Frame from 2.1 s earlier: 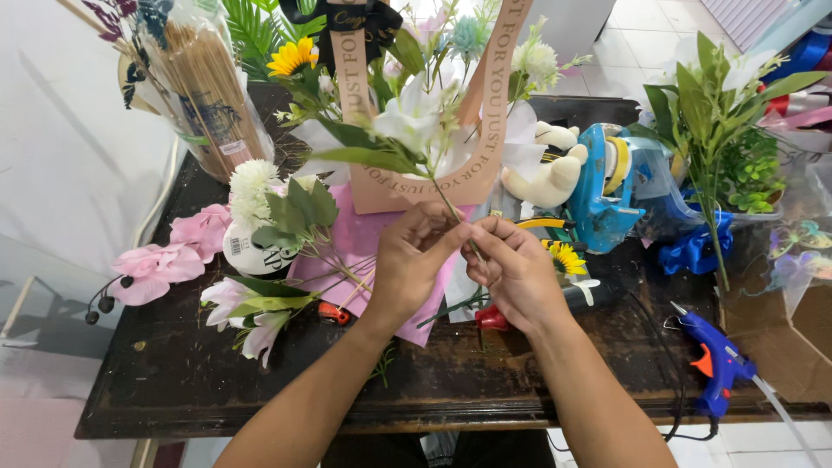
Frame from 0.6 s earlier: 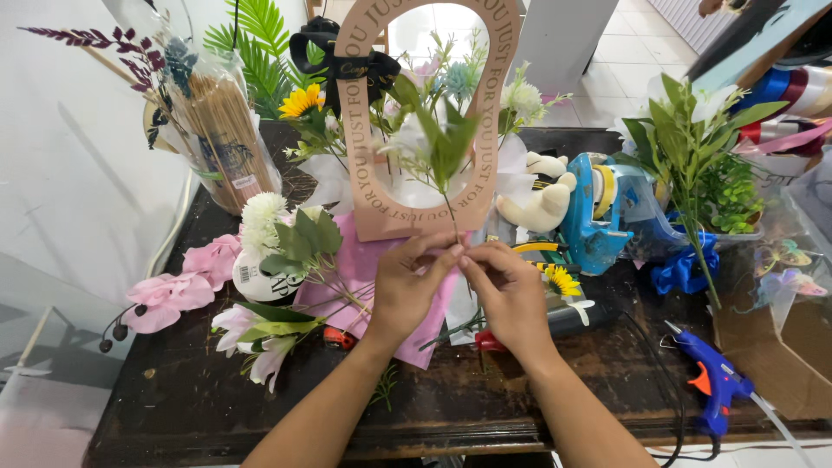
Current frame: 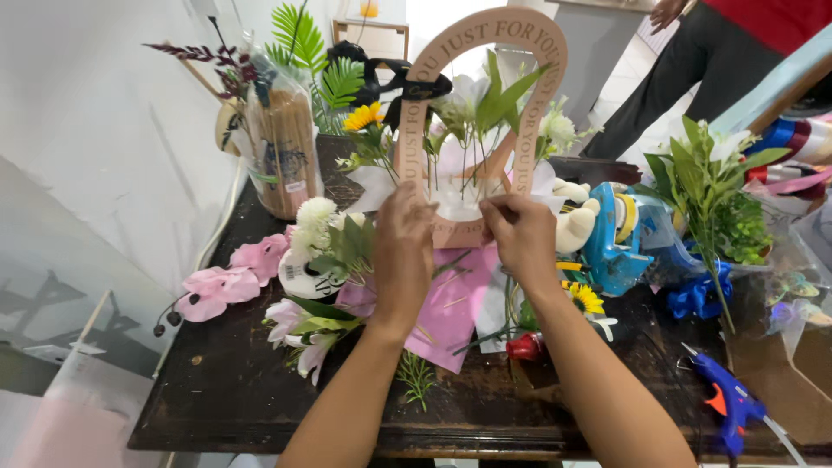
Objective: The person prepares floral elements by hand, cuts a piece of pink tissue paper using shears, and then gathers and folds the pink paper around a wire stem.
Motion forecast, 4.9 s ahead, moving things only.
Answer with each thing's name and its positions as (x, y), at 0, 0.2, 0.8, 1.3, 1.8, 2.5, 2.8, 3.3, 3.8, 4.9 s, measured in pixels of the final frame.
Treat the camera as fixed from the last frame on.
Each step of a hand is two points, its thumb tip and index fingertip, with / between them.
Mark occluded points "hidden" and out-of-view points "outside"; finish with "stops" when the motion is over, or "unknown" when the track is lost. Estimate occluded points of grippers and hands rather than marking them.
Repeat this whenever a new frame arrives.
white lily stem with green leaves: (484, 114) (491, 88) (478, 103) (474, 99) (478, 104) (475, 107) stops
left hand: (433, 239)/(438, 216) (429, 249)/(444, 219) (436, 248)/(449, 228) (443, 251)/(452, 235) (446, 247)/(452, 233) (447, 260)/(453, 237) stops
right hand: (480, 212)/(481, 214) (476, 176)/(476, 173) (468, 178)/(463, 179) (460, 186)/(455, 187) (459, 190)/(457, 194) (454, 196)/(452, 198) (454, 196)/(454, 197) (452, 201)/(450, 203) (453, 199)/(452, 200) (505, 147)/(506, 140)

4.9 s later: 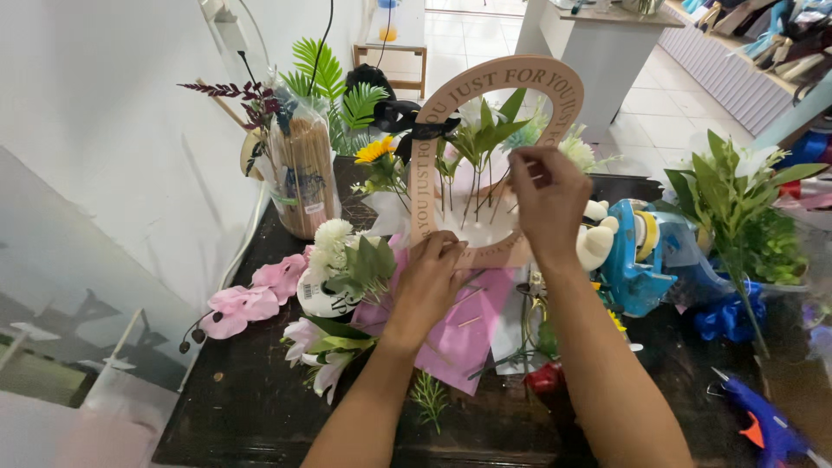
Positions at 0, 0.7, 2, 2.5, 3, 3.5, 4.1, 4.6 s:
left hand: (462, 280)/(465, 255) (463, 281)/(467, 254) (484, 290)/(478, 256) (487, 295)/(484, 255) (486, 300)/(492, 273) (471, 317)/(480, 300) (457, 307)/(456, 293) (424, 295)/(424, 298)
right hand: (513, 167)/(514, 160) (498, 142)/(503, 122) (561, 279)/(563, 281) (557, 278)/(558, 276) (560, 281)/(561, 276) (567, 295)/(565, 286) (560, 311)/(558, 292) (564, 320)/(559, 294)

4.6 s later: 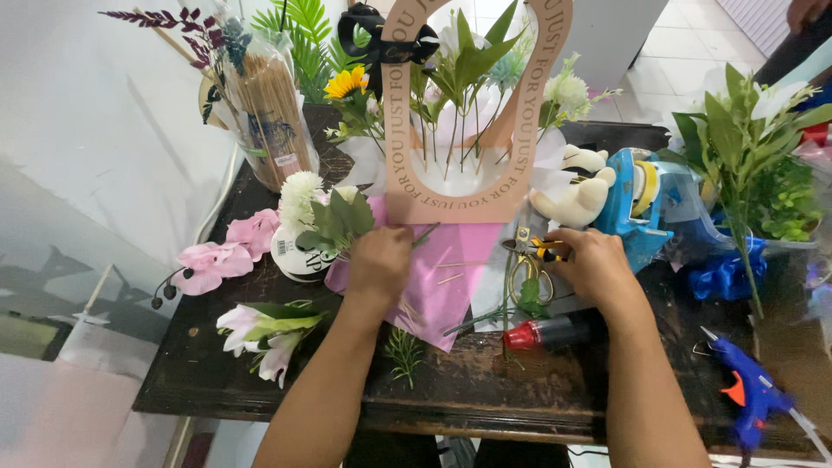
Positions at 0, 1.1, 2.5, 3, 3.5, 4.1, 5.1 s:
peach "Just For You" flower basket: (459, 161) (459, 161) (454, 163) (424, 138) (424, 143) (485, 124) (431, 130)
pink tissue paper sheet: (429, 276) (418, 252) (445, 259) stops
left hand: (405, 249)/(405, 253) (447, 264)/(442, 256) (449, 228)/(454, 199) (412, 192)/(413, 188) (423, 194)/(421, 192) (474, 160)/(476, 170) (436, 195)/(431, 172)
right hand: (551, 275)/(548, 248) (537, 281)/(530, 270) (500, 287)/(512, 280) (506, 287)/(512, 283) (506, 302)/(505, 290) (507, 308)/(504, 285) (507, 304)/(504, 279)

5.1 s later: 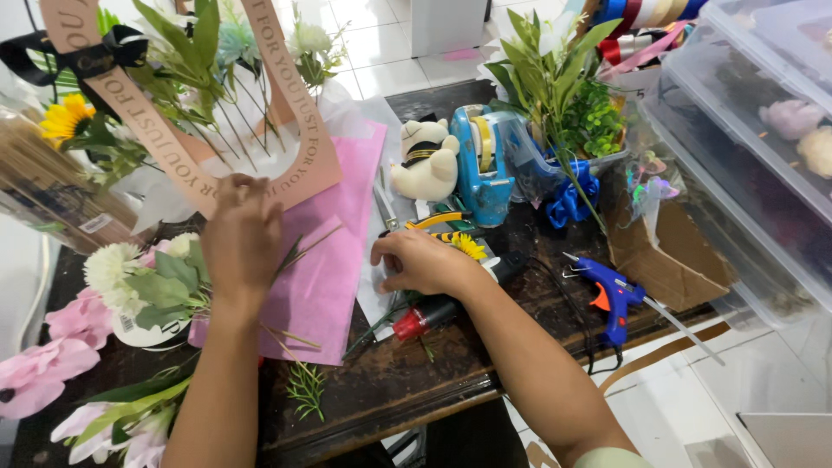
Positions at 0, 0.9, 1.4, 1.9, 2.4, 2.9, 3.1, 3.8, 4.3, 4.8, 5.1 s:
peach "Just For You" flower basket: (247, 149) (240, 158) (240, 158) (240, 158) (243, 173) (228, 180) (214, 183) outside stops
pink tissue paper sheet: (312, 260) (290, 250) (283, 265) (273, 255) (331, 261) (400, 227) (451, 196) (368, 192) (345, 141) (330, 153) (316, 171)
left hand: (280, 215)/(267, 192) (332, 279)/(348, 247) (307, 254)/(293, 243) (339, 265)/(344, 251) (299, 224)/(284, 196) (283, 225)/(282, 211) (293, 235)/(276, 210) (298, 232)/(289, 206) (271, 226)/(243, 191) (259, 250)/(262, 208) (281, 268)/(281, 223)
right hand: (388, 299)/(380, 275) (384, 272)/(383, 262) (389, 267)/(386, 258) (375, 262)/(378, 256) (393, 239)/(394, 243) (482, 181)/(477, 184) (551, 179)/(551, 191) (440, 194)/(441, 201) (449, 184)/(454, 190) (428, 206)/(416, 156) (427, 208)/(400, 202)

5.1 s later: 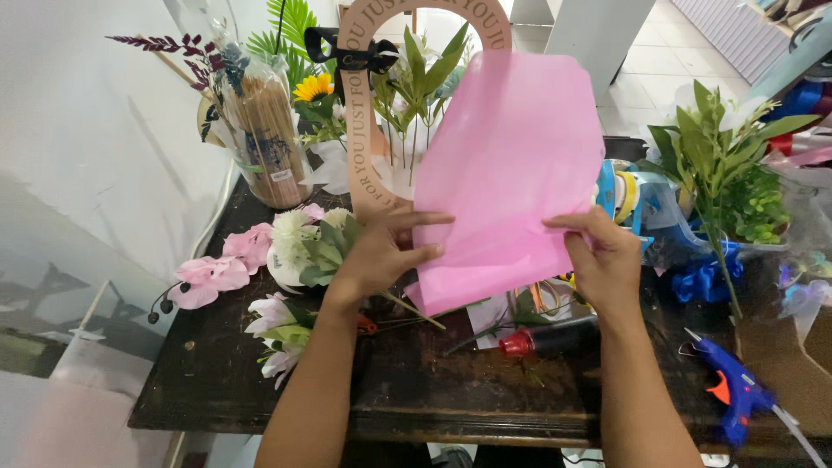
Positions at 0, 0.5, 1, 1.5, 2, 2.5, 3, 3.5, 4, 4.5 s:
pink tissue paper sheet: (507, 182) (494, 173) (502, 175) (531, 197) (525, 197) (533, 187) (549, 185) (518, 192) (573, 199) (602, 195)
left hand: (444, 255)/(453, 217) (433, 245)/(434, 206) (420, 235)/(419, 203) (494, 265)/(501, 234) (482, 268)/(488, 211) (477, 262)/(484, 213) (471, 255)/(470, 209) (491, 263)/(524, 247) (533, 325)/(560, 272) (416, 232)/(419, 200)
right hand: (573, 242)/(554, 230) (566, 231)/(552, 214) (563, 234)/(559, 215) (505, 261)/(527, 202) (514, 259)/(546, 200) (582, 219)/(609, 181) (542, 238)/(591, 194) (524, 285)/(552, 194) (592, 219)/(578, 237) (659, 211)/(660, 189)

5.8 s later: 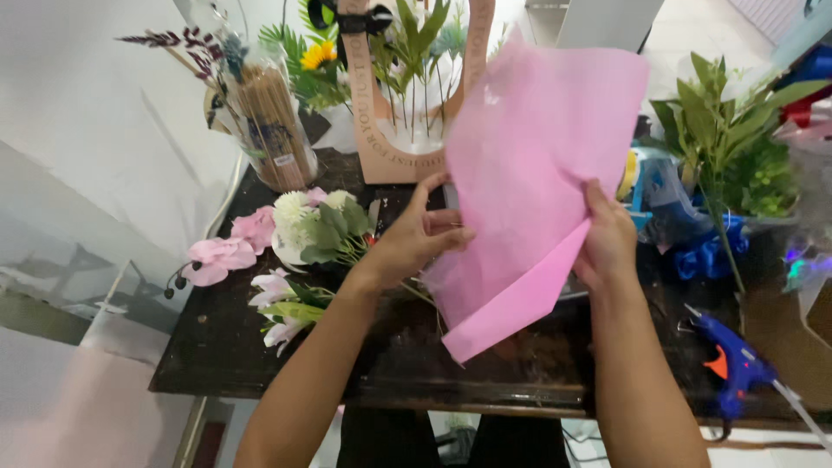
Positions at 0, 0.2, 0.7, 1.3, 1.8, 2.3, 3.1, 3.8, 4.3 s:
pink tissue paper sheet: (533, 189) (515, 211) (513, 199) (490, 208) (542, 226) (443, 245) (438, 249) (439, 223) (424, 241)
left hand: (474, 244)/(451, 180) (479, 257)/(477, 233) (479, 179)/(455, 194) (436, 255)/(440, 238) (522, 210)/(515, 192) (406, 226)/(396, 223) (400, 229)/(391, 230) (392, 212)/(394, 238) (381, 231)/(353, 209)
right hand: (593, 184)/(579, 189) (578, 188)/(563, 192) (606, 190)/(600, 182) (531, 238)/(538, 195) (613, 219)/(618, 174) (498, 254)/(490, 223) (505, 255)/(503, 243) (516, 243)/(513, 244) (535, 274)/(545, 274)

